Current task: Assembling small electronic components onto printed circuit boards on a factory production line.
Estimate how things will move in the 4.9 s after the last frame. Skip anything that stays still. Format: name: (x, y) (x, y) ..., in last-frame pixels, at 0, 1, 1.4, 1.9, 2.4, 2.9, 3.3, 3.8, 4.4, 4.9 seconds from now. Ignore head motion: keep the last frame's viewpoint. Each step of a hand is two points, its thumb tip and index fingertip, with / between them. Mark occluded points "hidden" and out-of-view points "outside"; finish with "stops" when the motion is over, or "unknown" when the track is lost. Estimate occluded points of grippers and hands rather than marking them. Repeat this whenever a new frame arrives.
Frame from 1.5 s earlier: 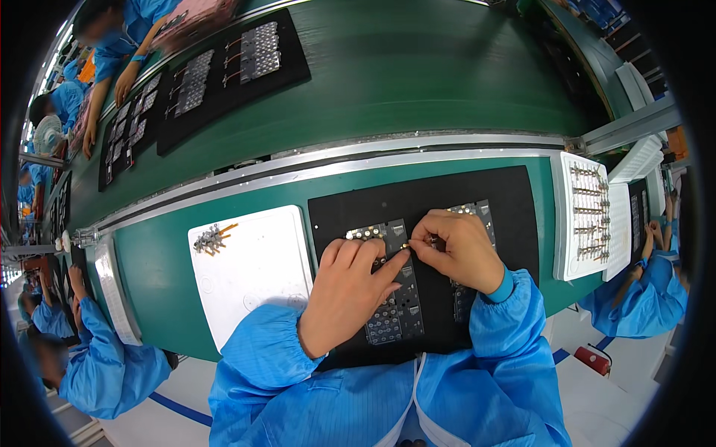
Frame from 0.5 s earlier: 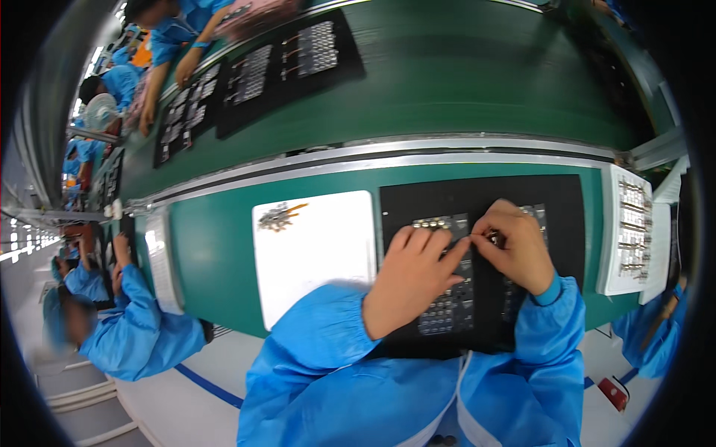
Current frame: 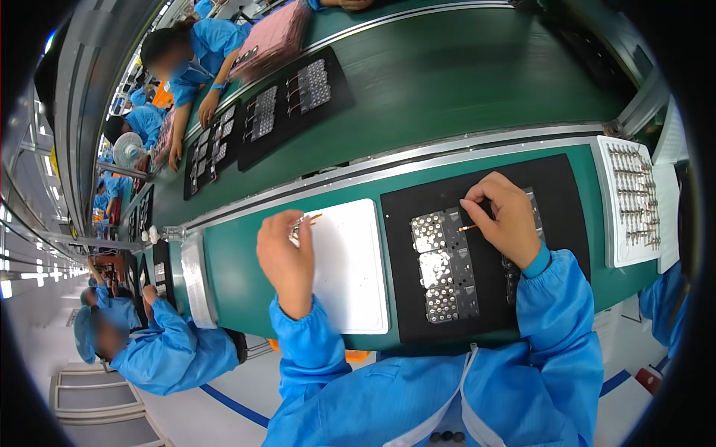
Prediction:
small orange flex cable with button strip: hidden (307, 249) (309, 254) (440, 281) (445, 291) (428, 277) (422, 279) (435, 311) (442, 310) (453, 310)
left hand: (313, 222)/(304, 215) (311, 248)/(302, 245) (309, 256)/(301, 255) (429, 282)/(422, 276) (448, 294)/(436, 286) (421, 279)/(420, 267) (405, 281)/(409, 274) (431, 317)/(430, 310) (438, 317)/(437, 309) (445, 315)/(449, 302)
right hand: (469, 202)/(473, 201) (459, 205)/(465, 204) (457, 206)/(464, 206) (436, 261)/(430, 259) (441, 276)/(429, 279) (435, 280)/(435, 273) (433, 279)/(433, 275) (452, 315)/(442, 309) (459, 317)/(453, 308) (459, 317)/(453, 311)

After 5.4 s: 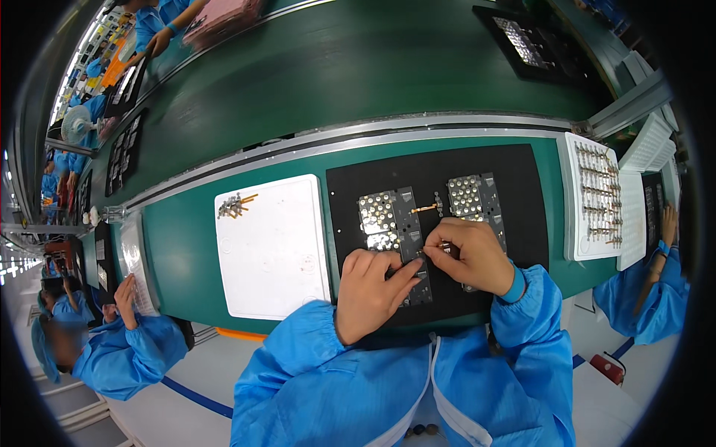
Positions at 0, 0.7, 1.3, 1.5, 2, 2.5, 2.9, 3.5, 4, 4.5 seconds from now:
small orange flex cable with button strip: hidden hidden hidden hidden hidden hidden (228, 208) (231, 207) (224, 220) (382, 299)
left hand: (412, 282)/(419, 262) (412, 282)/(422, 260) (413, 282)/(416, 258) (414, 285)/(420, 255) (417, 285)/(422, 253) (220, 222)/(214, 211) (223, 217)/(221, 211) (227, 215)/(225, 209) (213, 224)/(211, 219) (370, 296)/(379, 287)
right hand: (431, 251)/(433, 247) (433, 253)/(437, 249) (433, 253)/(437, 250) (432, 252)/(436, 249) (434, 250)/(436, 234) (442, 260)/(447, 248) (439, 268)/(445, 257) (433, 274)/(436, 264) (432, 276)/(438, 267) (394, 316)/(386, 295)

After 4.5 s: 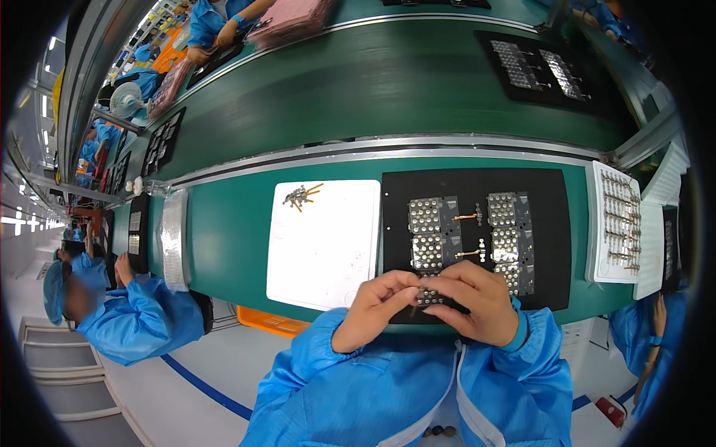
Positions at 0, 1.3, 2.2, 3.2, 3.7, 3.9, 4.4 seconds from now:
small orange flex cable with button strip: (421, 293) (428, 278) (426, 306) (453, 301) (473, 292) stops
left hand: (409, 291)/(418, 284) (418, 291)/(421, 272) (416, 316)/(418, 305) (443, 308)/(448, 294) (449, 317)/(461, 298) stops
right hand: (430, 309)/(427, 286) (438, 289)/(435, 281) (442, 315)/(432, 303) (457, 309)/(449, 305) (472, 296)/(474, 292) stops

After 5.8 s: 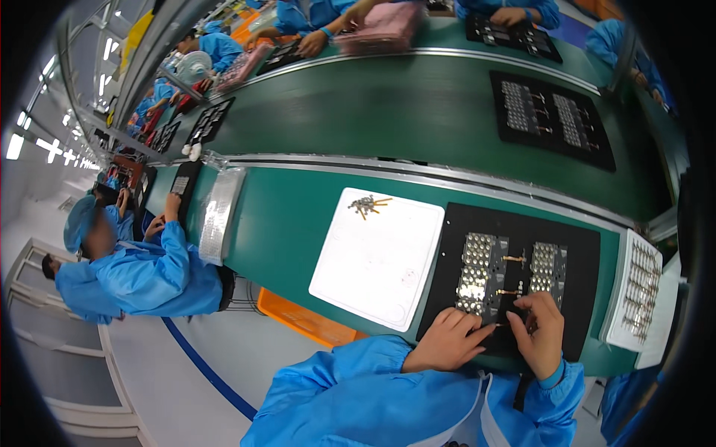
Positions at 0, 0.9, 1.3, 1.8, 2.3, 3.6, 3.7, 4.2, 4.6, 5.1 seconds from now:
small orange flex cable with button strip: hidden hidden hidden hidden (378, 220) (490, 312) (493, 314) (487, 316) (487, 321) (485, 332)
left hand: (482, 348)/(496, 323) (376, 207)/(376, 198) (378, 209)/(378, 205) (376, 210)/(371, 209) (382, 226)/(377, 223) (480, 317)/(485, 297) (480, 320)/(489, 307) (476, 322)/(486, 311) (430, 277)/(432, 268) (476, 340)/(479, 334)
right hand: (513, 317)/(523, 306) (519, 300)/(522, 296) (516, 305)/(518, 302) (516, 308)/(519, 302) (517, 308)/(520, 304) (498, 325)/(500, 317) (496, 323)/(497, 316) (492, 324)/(492, 317) (491, 328)/(491, 321) (496, 343)/(494, 330)

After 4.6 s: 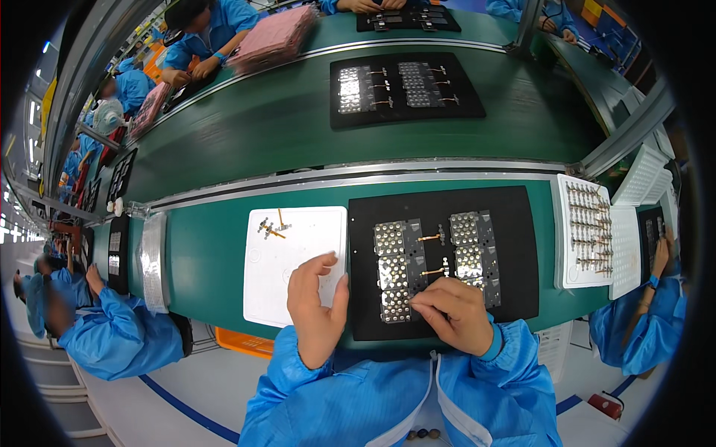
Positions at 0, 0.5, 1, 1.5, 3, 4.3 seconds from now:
small orange flex cable with button strip: (412, 303) (418, 312) (451, 301) (494, 223) (496, 232) (495, 231)
left hand: (338, 276)/(337, 267) (408, 323)/(410, 316) (433, 310)/(442, 298) (465, 243)/(469, 214) (469, 272)/(486, 244) (470, 270)/(479, 232)
right hand: (419, 308)/(416, 302) (432, 320)/(423, 309) (450, 313)/(448, 306) (497, 227)/(496, 226) (496, 237)/(497, 235) (494, 238)/(497, 235)

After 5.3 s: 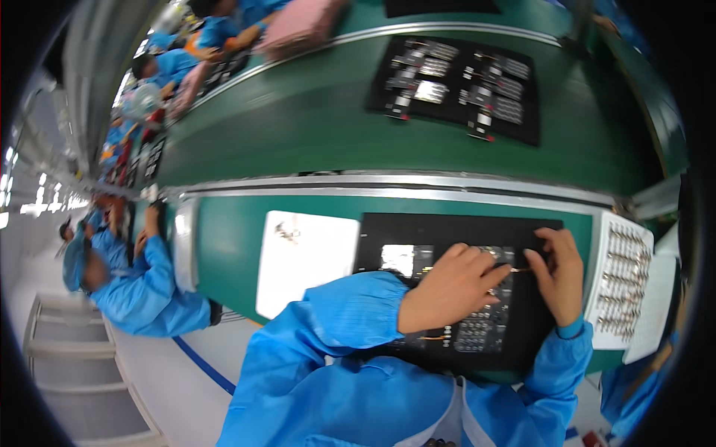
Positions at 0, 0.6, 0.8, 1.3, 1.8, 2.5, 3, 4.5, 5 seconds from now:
small orange flex cable with button strip: hidden (290, 227) (290, 234) (318, 263) (429, 312) (418, 327) (424, 335) (513, 305) (512, 304)
left hand: (488, 302)/(505, 269) (291, 237)/(283, 232) (291, 241)/(284, 238) (316, 267)/(313, 264) (413, 333)/(419, 320) (395, 319)/(402, 314) (418, 342)/(416, 334) (488, 340)/(506, 310) (488, 341)/(506, 310)
right hand: (531, 255)/(540, 239) (545, 266)/(548, 264) (522, 306)/(526, 303) (442, 339)/(444, 328) (429, 332)/(426, 325) (426, 336)/(424, 330) (438, 345)/(427, 335) (514, 305)/(517, 304) (514, 306)/(516, 302)

